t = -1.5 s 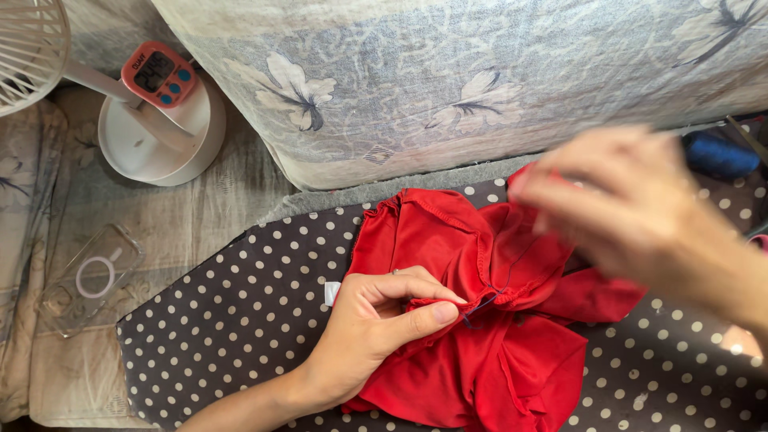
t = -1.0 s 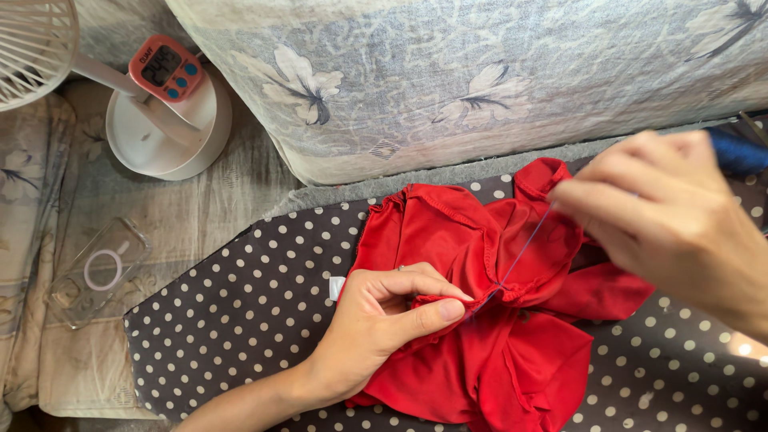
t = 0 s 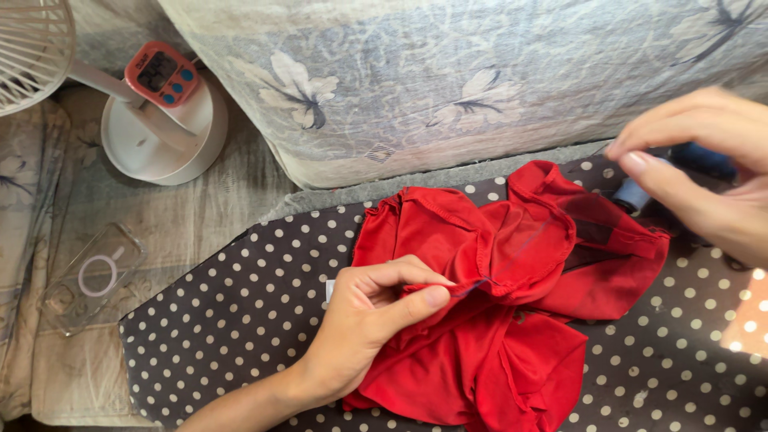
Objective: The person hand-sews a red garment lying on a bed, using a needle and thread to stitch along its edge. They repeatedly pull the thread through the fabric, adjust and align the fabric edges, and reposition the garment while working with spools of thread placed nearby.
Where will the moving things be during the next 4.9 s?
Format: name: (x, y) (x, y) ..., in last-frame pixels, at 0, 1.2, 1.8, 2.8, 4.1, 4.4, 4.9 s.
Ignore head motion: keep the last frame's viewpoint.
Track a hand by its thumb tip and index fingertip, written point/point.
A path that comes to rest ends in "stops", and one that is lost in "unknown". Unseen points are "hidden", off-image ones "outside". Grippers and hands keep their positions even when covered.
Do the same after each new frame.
red garment: (490, 302) (476, 279) (478, 279) (480, 284) (472, 297) (471, 303) (477, 312)
sewing needle with blue thread: (614, 156) (507, 312) (480, 310) (479, 316) (462, 302) (458, 301) (466, 300)
left hand: (439, 297)/(449, 295) (451, 304)/(461, 296) (450, 312)/(461, 303) (459, 324)/(453, 303) (439, 286)/(441, 269) (443, 290)/(446, 273) (451, 298)/(450, 285)
right hand: (631, 163)/(628, 160) (534, 297)/(539, 289) (514, 333)/(501, 299) (508, 324)/(499, 300) (479, 314)/(467, 307) (471, 308)/(464, 303) (473, 309)/(468, 303)

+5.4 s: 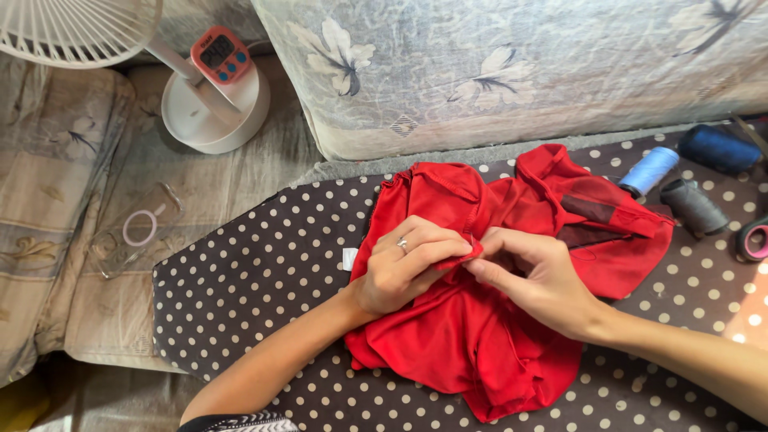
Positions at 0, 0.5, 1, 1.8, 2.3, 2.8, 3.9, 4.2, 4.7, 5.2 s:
red garment: (486, 286) (485, 297) (470, 304) (465, 285) (479, 237) (476, 236) (478, 238) (468, 231) (478, 233) (479, 239)
sewing needle with blue thread: (474, 259) (471, 244) (553, 182) (579, 150) (554, 137) (527, 123) (499, 178) hidden hidden hidden
left hand: (458, 256)/(462, 242) (459, 266)/(467, 256) (452, 272)/(453, 263) (442, 198)/(443, 189) (469, 198)/(482, 178) (468, 195)/(470, 187) (471, 200)/(477, 203) (459, 171)/(464, 171) (453, 180)/(452, 161) (448, 174)/(449, 168)
right hand: (475, 269)/(473, 267) (485, 247)/(473, 238) (560, 168)/(554, 169) (604, 155)/(588, 144) (513, 187)/(479, 162) (543, 120)/(548, 116) (520, 176)/(503, 164) (496, 242)/(499, 186) (528, 175)/(528, 183) (523, 171)/(521, 175)

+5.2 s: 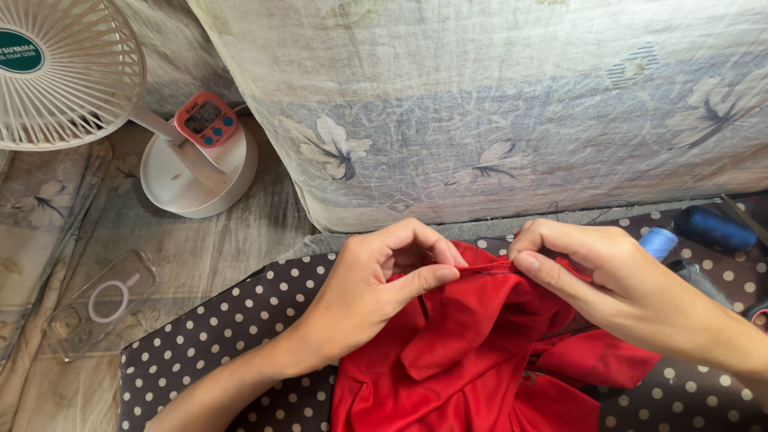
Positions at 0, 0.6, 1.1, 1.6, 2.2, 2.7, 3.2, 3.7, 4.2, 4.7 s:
left hand: (448, 274)/(449, 265) (458, 314)/(451, 288) (445, 300)/(440, 285) (436, 276)/(431, 231) (462, 290)/(461, 237) (433, 289)/(435, 266) (380, 235)/(396, 219) (382, 251)/(376, 216) (465, 296)/(474, 268) (451, 317)/(460, 301)
right hand: (523, 268)/(520, 267) (527, 296)/(520, 268) (532, 279)/(533, 253) (517, 281)/(506, 239) (514, 274)/(516, 259) (559, 235)/(555, 220) (599, 237)/(592, 214) (500, 267)/(494, 251) (488, 301)/(502, 265) (488, 308)/(500, 289)

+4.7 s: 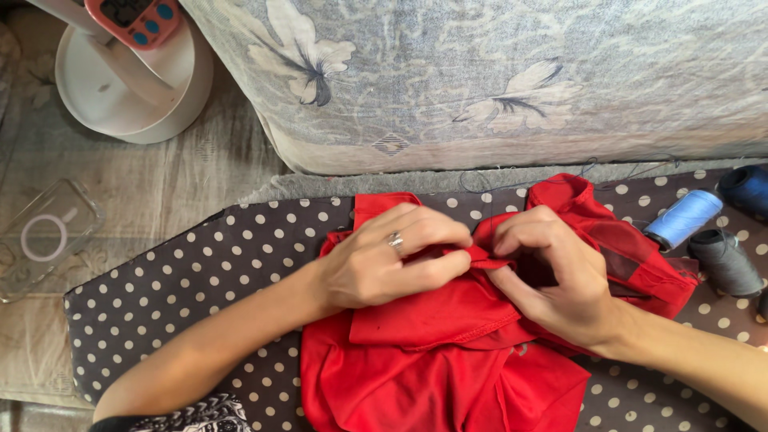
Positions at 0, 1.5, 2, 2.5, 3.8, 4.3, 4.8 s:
red garment: (468, 318) (477, 310) (480, 311) (481, 310) (496, 304) stops
left hand: (449, 276)/(463, 259) (441, 267)/(449, 246) (434, 284)/(443, 265) (445, 277)/(471, 256) (454, 310)/(470, 307) (447, 331)/(466, 319) (452, 336)/(468, 321)
right hand: (491, 263)/(510, 244) (492, 261)/(506, 254) (494, 268)/(504, 257) (489, 267)/(501, 254) (534, 313)/(515, 278) (535, 330)/(511, 282) (540, 327)/(508, 291)

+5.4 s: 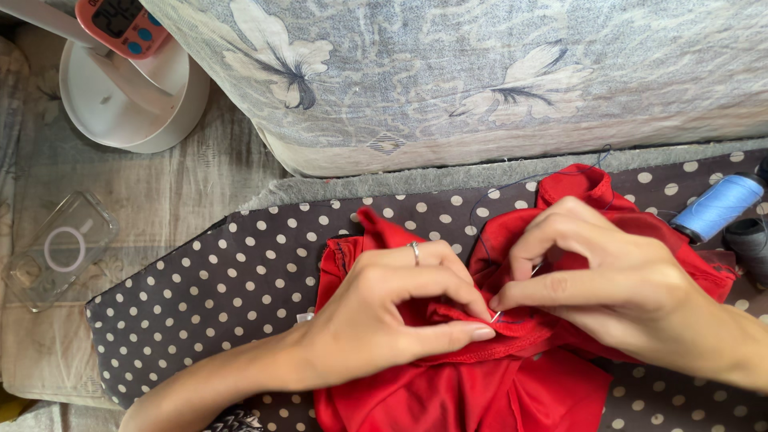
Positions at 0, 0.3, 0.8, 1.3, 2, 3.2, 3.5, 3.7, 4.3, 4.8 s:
red garment: (492, 330) (491, 331) (490, 333) (492, 332) (494, 321) (500, 330) (499, 336) (494, 336) (481, 340) (468, 358)
sewing needle with blue thread: (496, 316) (497, 309) (497, 306) (496, 317) (509, 357) (503, 343) (503, 332) (503, 321) (478, 300) (456, 282)
left hand: (480, 339)/(484, 317) (478, 320)/(480, 313) (481, 310)/(484, 306) (468, 337)/(483, 316) (448, 348)/(464, 348) (480, 359)/(486, 349) (478, 341)/(487, 330) (477, 325)/(489, 315) (457, 287)/(463, 282) (452, 257)/(463, 254)
right hand: (538, 310)/(511, 296) (534, 309)/(508, 294) (522, 307)/(501, 295) (531, 323)/(509, 301) (552, 366)/(517, 339) (530, 340)/(512, 330) (518, 334)/(508, 326) (515, 326)/(513, 320) (503, 280)/(488, 276) (512, 279)/(513, 255)

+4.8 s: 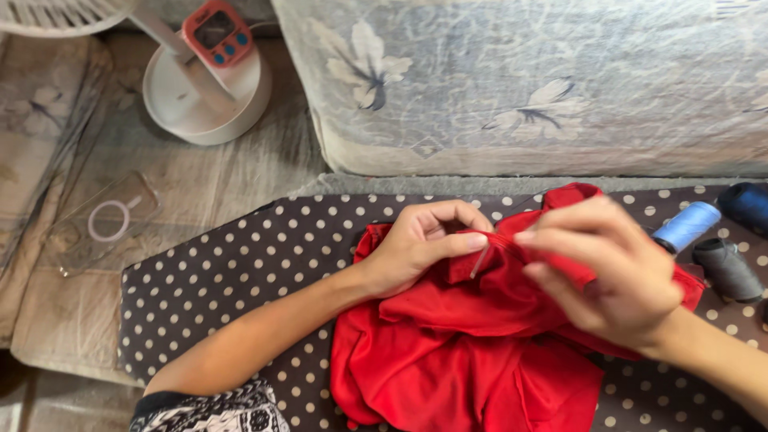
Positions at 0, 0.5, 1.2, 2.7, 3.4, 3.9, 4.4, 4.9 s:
red garment: (486, 324) (480, 321) (513, 297) (506, 297) (508, 292) (506, 286) (509, 285) (503, 294)
sewing needle with blue thread: (479, 262) (571, 226) (653, 172) (616, 224) hidden hidden hidden (562, 210)
left hand: (477, 241)/(486, 240) (480, 253)/(485, 249) (473, 247)/(470, 242) (479, 251)/(481, 241) (487, 249)/(484, 239) (490, 269)/(498, 252) (494, 276)/(494, 261) (519, 243)/(524, 229)
right hand: (527, 255)/(531, 228) (577, 231)/(582, 233) (692, 194)/(661, 167) (651, 204)/(636, 211) (544, 245)/(539, 209) (535, 329)/(520, 298) (530, 279)/(530, 274) (582, 216)/(580, 197)

